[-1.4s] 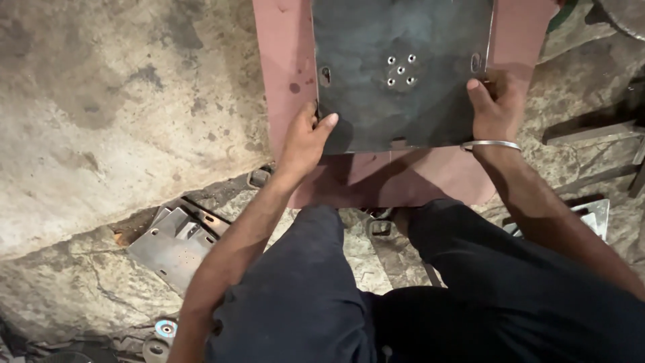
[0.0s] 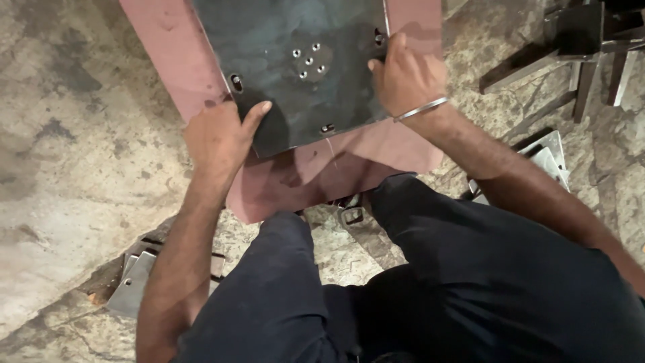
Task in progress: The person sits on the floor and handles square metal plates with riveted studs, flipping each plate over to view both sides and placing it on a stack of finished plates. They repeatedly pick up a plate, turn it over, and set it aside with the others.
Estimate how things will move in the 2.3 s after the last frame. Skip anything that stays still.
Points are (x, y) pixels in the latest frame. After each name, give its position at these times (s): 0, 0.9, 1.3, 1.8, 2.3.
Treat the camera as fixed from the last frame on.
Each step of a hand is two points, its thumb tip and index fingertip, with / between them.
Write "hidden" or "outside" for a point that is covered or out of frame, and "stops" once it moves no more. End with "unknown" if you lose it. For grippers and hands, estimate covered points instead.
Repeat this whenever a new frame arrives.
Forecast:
left hand: (268, 106)/(236, 124) (283, 158)/(243, 131) (282, 155)/(245, 129) (282, 153)/(246, 127) (265, 140)/(249, 132)
right hand: (370, 65)/(395, 46) (383, 103)/(399, 80) (388, 93)/(402, 73) (385, 89)/(404, 67) (379, 91)/(398, 71)

